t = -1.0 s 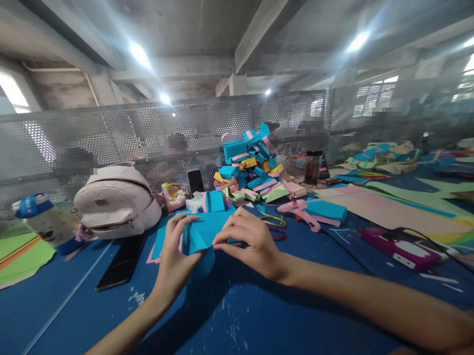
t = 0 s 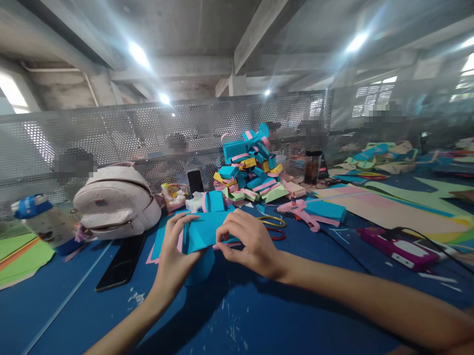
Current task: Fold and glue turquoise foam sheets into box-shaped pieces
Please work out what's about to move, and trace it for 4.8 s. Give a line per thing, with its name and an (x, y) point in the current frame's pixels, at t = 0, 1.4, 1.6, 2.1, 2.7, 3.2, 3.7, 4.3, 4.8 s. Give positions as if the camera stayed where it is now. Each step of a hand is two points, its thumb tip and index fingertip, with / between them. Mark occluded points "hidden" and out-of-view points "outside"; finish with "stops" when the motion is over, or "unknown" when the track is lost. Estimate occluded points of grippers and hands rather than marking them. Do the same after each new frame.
creased turquoise foam sheet: (200, 239) (199, 235) (200, 235) (201, 237) (205, 247) (202, 252) (199, 251) stops
left hand: (204, 241)/(201, 220) (197, 232)/(193, 215) (197, 234)/(194, 214) (198, 233)/(193, 214) (197, 233)/(199, 234) (196, 237)/(194, 238) (193, 241)/(187, 245) stops
right hand: (219, 241)/(220, 244) (224, 226)/(226, 231) (223, 229)/(224, 230) (223, 232)/(224, 235) (230, 241)/(227, 246) (239, 231)/(238, 237) (238, 228)/(236, 235) (238, 238)/(238, 240) (239, 238)/(239, 240)

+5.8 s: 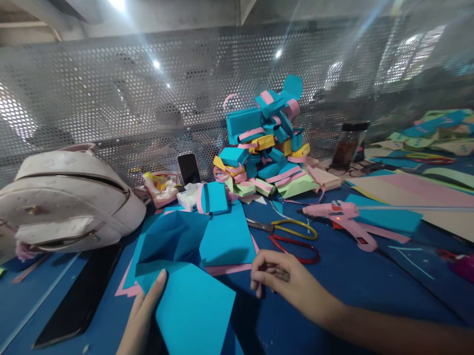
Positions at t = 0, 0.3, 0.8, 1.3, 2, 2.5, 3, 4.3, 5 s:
creased turquoise foam sheet: (186, 284) (186, 284) (184, 282) (184, 282) (190, 296) (184, 318) hidden hidden outside
left hand: (175, 272)/(166, 270) (163, 276)/(172, 269) (171, 273)/(162, 269) (168, 266)/(169, 265) (174, 274)/(179, 265) (165, 296)/(187, 279) unknown
right hand: (250, 274)/(254, 280) (255, 262)/(263, 281) (250, 279)/(255, 274) (251, 283)/(256, 280) (247, 296)/(247, 295) (249, 305)/(255, 310) (152, 328)/(158, 348) outside outside

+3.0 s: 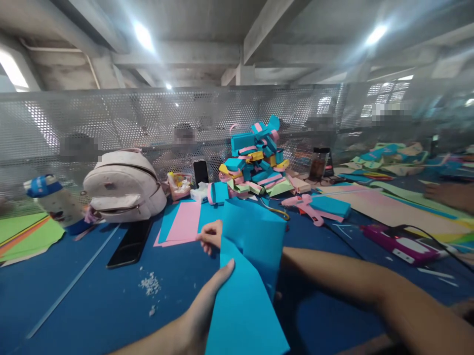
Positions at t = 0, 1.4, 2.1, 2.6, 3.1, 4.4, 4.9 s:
creased turquoise foam sheet: (248, 274) (269, 290) (260, 281) (241, 263) (226, 249) (230, 228) (222, 240)
left hand: (237, 257)/(266, 273) (241, 276)/(255, 278) (233, 265)/(249, 269) unknown
right hand: (197, 230)/(198, 243) (182, 264)/(158, 281) (155, 254)/(165, 264) (227, 213)/(221, 210) (250, 217)/(247, 220) (265, 210)/(256, 207) (260, 244)/(250, 248)

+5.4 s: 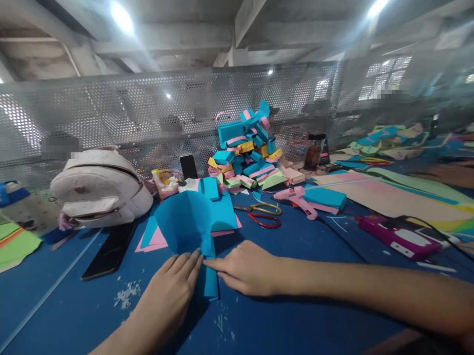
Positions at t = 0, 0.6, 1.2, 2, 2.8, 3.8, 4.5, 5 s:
left hand: (181, 283)/(204, 258) (198, 266)/(212, 251) (198, 270)/(215, 242) (197, 276)/(215, 249) (195, 280)/(210, 256) (194, 268)/(194, 262) (190, 272)/(200, 258) (199, 269)/(208, 252)
right hand: (223, 276)/(209, 266) (226, 297)/(205, 299) (226, 296)/(208, 293) (225, 291)/(209, 295) (227, 291)/(206, 297) stops

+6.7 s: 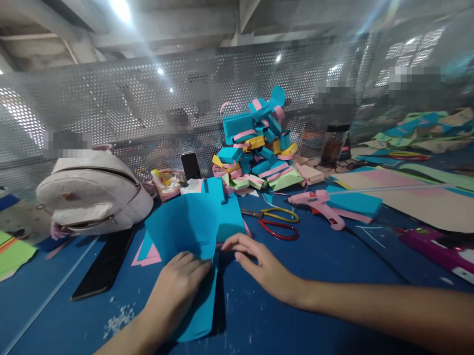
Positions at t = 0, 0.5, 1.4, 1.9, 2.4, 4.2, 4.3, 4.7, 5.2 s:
creased turquoise foam sheet: (191, 243) (198, 248) (216, 270) (224, 261) (221, 268) (228, 267) (220, 266) (211, 245) (201, 223)
left hand: (206, 269)/(213, 268) (206, 273)/(216, 281) outside/(251, 303) (212, 309)/(231, 290) (199, 265)/(194, 253) (202, 268)/(200, 284) (197, 263)/(195, 280) (192, 249)/(182, 268) (199, 243)/(196, 250)
right hand: (234, 251)/(223, 250) (233, 261)/(229, 253) (239, 241)/(223, 226) (230, 281)/(219, 249) (235, 259)/(229, 231) (240, 237)/(224, 235) unknown

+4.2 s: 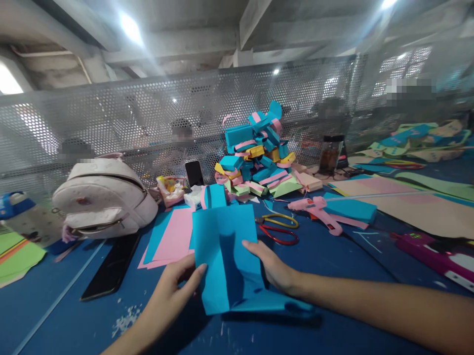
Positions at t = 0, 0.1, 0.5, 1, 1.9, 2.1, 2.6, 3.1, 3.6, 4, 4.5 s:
creased turquoise foam sheet: (231, 266) (224, 264) (216, 244) (207, 225) (214, 233) (211, 229) (217, 237) (217, 236) (220, 229) (215, 227) (218, 242)
left hand: (208, 266)/(206, 281) (203, 260)/(201, 277) (199, 247)/(190, 265) (205, 242)/(202, 250) (204, 259)/(203, 234) (208, 258)/(207, 237) (205, 262)/(210, 239) (210, 274)/(212, 240) (208, 274)/(218, 242) (207, 276)/(221, 245) (202, 256)/(189, 215)

